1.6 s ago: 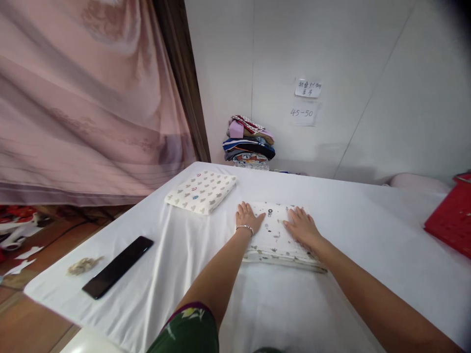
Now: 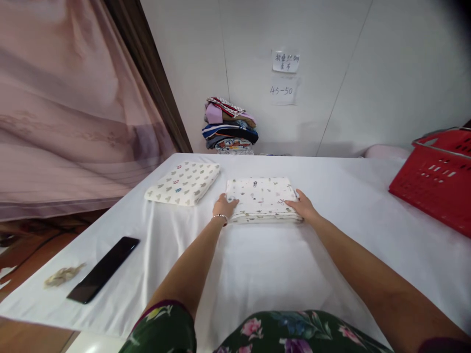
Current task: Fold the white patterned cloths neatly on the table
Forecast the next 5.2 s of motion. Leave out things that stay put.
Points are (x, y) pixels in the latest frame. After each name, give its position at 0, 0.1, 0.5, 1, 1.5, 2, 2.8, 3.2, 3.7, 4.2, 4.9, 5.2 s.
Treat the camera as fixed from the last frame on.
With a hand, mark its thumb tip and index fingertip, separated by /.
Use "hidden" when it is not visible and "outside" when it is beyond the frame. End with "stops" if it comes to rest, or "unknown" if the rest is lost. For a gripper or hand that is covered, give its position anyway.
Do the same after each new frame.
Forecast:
left hand: (237, 199)/(224, 191) (236, 200)/(224, 193) (252, 213)/(253, 210) (255, 213)/(257, 215) (255, 217)/(255, 217) (250, 219)/(249, 218) (224, 219)/(226, 214) (224, 223)/(226, 215) (227, 219)/(226, 218) (226, 219)/(224, 220) (230, 217)/(227, 215) (230, 216)/(228, 215)
right hand: (286, 199)/(296, 188) (287, 200)/(296, 191) (285, 210)/(279, 211) (284, 210)/(280, 215) (282, 216)/(276, 216) (280, 219)/(276, 217) stops

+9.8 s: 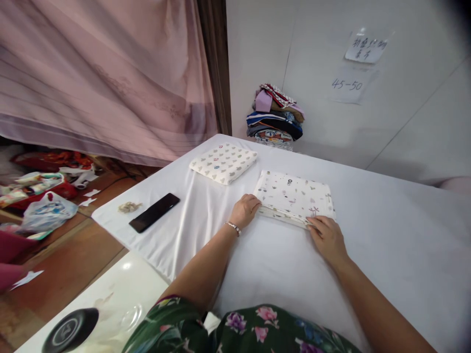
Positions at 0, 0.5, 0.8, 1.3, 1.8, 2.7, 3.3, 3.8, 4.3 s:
left hand: (259, 204)/(262, 205) (253, 205)/(257, 204) (252, 206)/(259, 206) (255, 206)/(260, 207) (254, 205)/(256, 209) (252, 206)/(257, 204) (269, 206)/(272, 204) (267, 209)/(266, 210) (291, 220)/(294, 206)

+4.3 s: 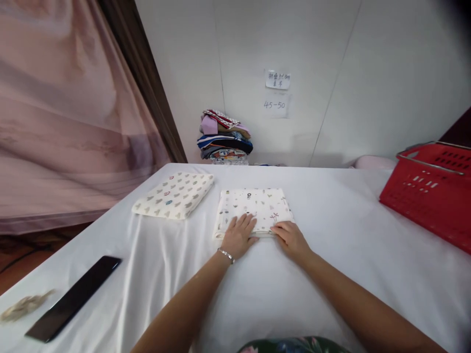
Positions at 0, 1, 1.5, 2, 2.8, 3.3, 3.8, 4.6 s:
left hand: (258, 236)/(258, 220) (245, 213)/(240, 205) (242, 218)/(236, 208) (243, 204)/(235, 196) (225, 223)/(215, 213) (250, 228)/(251, 226) stops
right hand: (278, 234)/(270, 230) (267, 213)/(270, 205) (266, 201)/(272, 192) (265, 201)/(271, 192) (298, 231)/(295, 220) (298, 225)/(290, 226) (300, 221)/(292, 223) (300, 230)/(296, 233)

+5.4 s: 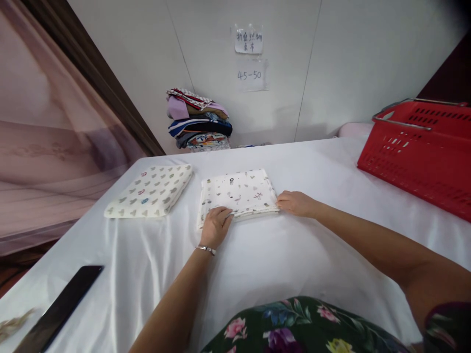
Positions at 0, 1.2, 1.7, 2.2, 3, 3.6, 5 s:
white cloth with small scattered prints: (237, 194) (237, 194) (238, 196) (236, 199) (236, 199) (236, 199) (245, 214)
left hand: (231, 216)/(233, 212) (224, 220)/(229, 215) (249, 217)/(249, 205) (255, 223)/(258, 210) (216, 206)/(212, 198) (228, 189)/(219, 181) (221, 229)/(203, 220)
right hand: (282, 206)/(281, 210) (281, 208)/(278, 209) (279, 208)/(278, 210) (254, 206)/(248, 200) (253, 216)/(255, 201) (241, 183)/(247, 172) (284, 210)/(282, 198)

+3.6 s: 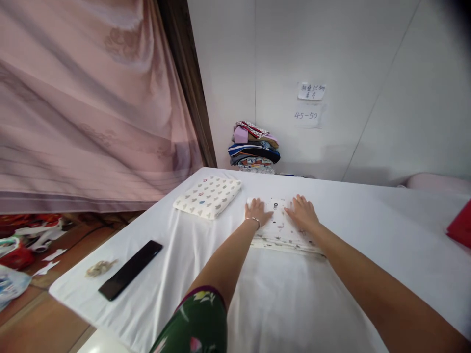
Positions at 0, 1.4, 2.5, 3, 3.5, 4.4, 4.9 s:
white cloth with small scattered prints: (283, 225) (291, 242) (284, 250) (284, 260) (299, 281) (322, 266) (293, 239)
left hand: (273, 211)/(265, 201) (261, 249)/(245, 233) (249, 266)/(247, 252) (246, 258)/(245, 252) (245, 274)/(257, 258) (292, 229)/(279, 225) (269, 212)/(258, 206)
right hand: (287, 209)/(293, 200) (334, 253)/(332, 238) (253, 279)/(250, 264) (274, 292)/(259, 283) (335, 342)/(316, 336) (345, 251)/(353, 238) (315, 227)/(318, 213)

